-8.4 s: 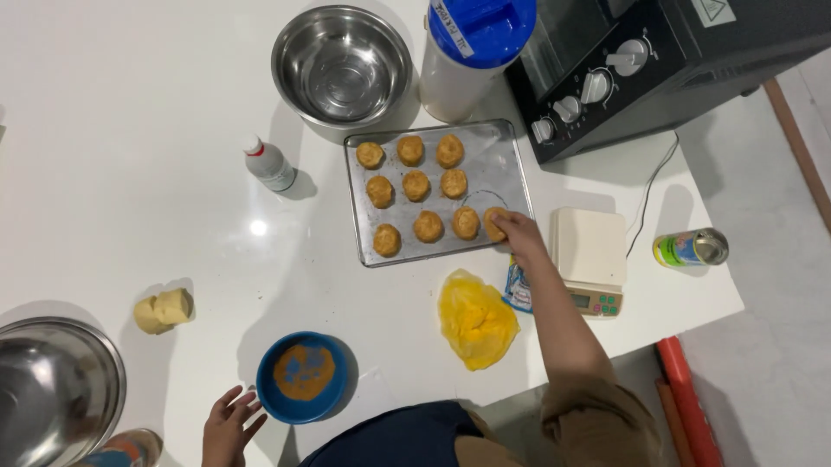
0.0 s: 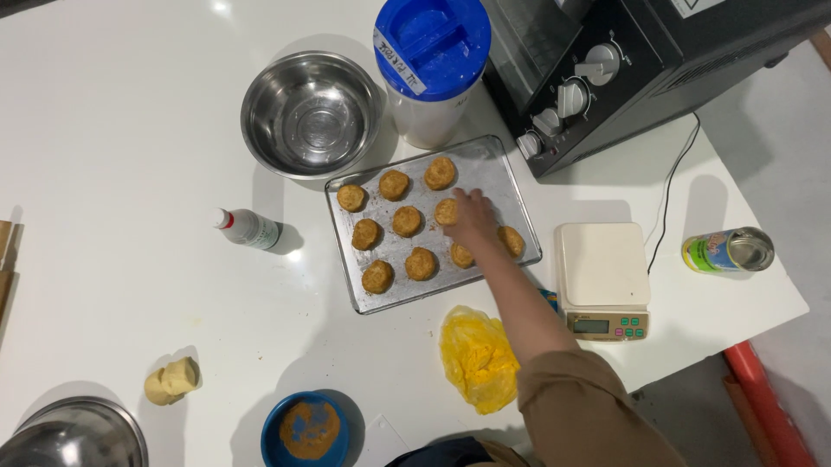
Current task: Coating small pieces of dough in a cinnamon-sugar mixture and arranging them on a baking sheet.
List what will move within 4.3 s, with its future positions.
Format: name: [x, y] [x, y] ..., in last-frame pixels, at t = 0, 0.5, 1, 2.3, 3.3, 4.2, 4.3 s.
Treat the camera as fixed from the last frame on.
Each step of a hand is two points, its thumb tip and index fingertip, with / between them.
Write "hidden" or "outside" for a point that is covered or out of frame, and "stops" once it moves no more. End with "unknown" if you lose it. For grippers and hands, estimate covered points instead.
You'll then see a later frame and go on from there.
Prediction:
piece of dough: [180, 376] [180, 376] [180, 376] [202, 373] [221, 391] [313, 409] [319, 413]
right hand: [447, 232]/[459, 192] [495, 239]/[512, 217] [481, 211]/[505, 196] [226, 368]/[213, 347] [242, 380]/[233, 346] [335, 409]/[325, 394] [337, 410]/[336, 397]

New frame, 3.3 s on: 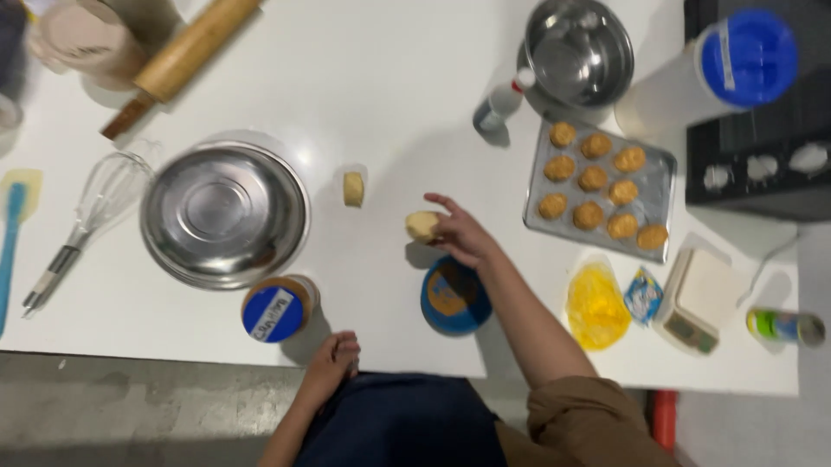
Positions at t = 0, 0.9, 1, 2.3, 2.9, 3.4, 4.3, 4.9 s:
piece of dough: [422, 227] [468, 288] [469, 294] [466, 277] [459, 277] [452, 286] [455, 284] [459, 273]
left hand: [353, 351]/[355, 336] [418, 316]/[418, 291] [422, 316]/[421, 291] [394, 326]/[382, 305] [391, 329]/[384, 306] [396, 337]/[391, 311] [397, 341]/[396, 317] [420, 324]/[414, 294]
right hand: [434, 229]/[426, 199] [472, 300]/[467, 283] [472, 302]/[473, 292] [491, 289]/[486, 268] [486, 292]/[484, 271] [449, 302]/[455, 272] [456, 307]/[452, 290] [457, 282]/[465, 263]

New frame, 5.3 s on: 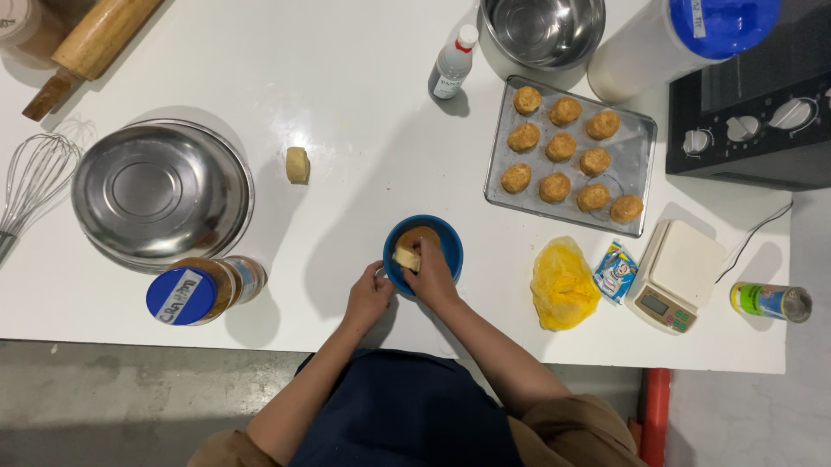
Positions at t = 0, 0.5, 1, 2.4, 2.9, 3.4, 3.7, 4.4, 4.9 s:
piece of dough: [406, 258] [437, 262] [430, 256] [417, 274] [410, 278] [415, 281] [414, 281] [413, 280] [434, 269]
left hand: [391, 284]/[383, 262] [395, 264]/[391, 235] [394, 269]/[384, 243] [388, 276]/[384, 271] [384, 278]/[381, 273] [387, 277]/[385, 273] stops
right hand: [404, 271]/[414, 244] [437, 265]/[438, 256] [427, 262]/[432, 248] [418, 274]/[415, 276] [413, 276]/[406, 282] [414, 270]/[411, 274] [417, 296]/[417, 269] [416, 295]/[416, 272] [423, 277]/[428, 260]

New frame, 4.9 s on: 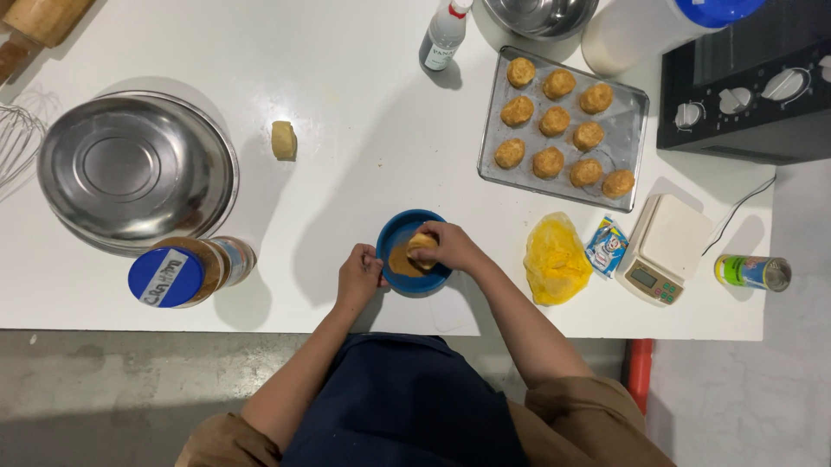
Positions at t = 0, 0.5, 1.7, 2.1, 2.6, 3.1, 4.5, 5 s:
piece of dough: [422, 249] [404, 252] [403, 263] [407, 264] [411, 265] [405, 260] [411, 256] [412, 249]
right hand: [411, 258]/[416, 240] [407, 255]/[408, 226] [412, 271]/[407, 253] [414, 278]/[405, 254] [414, 277]/[408, 250] [401, 274]/[398, 247] [411, 249]/[403, 252] [426, 270]/[428, 251]

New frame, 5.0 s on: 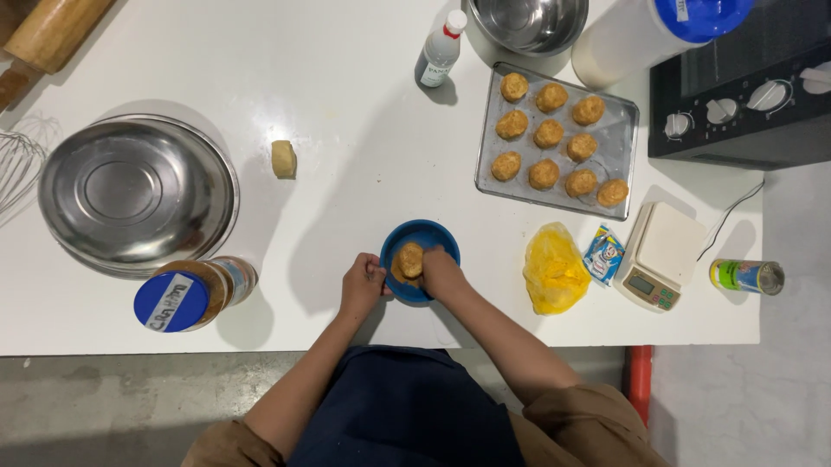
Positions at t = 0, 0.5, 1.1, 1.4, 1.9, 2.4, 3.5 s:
piece of dough: [410, 258] [411, 261] [411, 261] [411, 274] [418, 277] [420, 264] [410, 265]
right hand: [425, 279]/[427, 260] [428, 271]/[430, 270] [412, 271]/[413, 240] [413, 293]/[414, 265] [419, 291]/[412, 271] [413, 264]/[418, 250] [403, 277]/[409, 259]

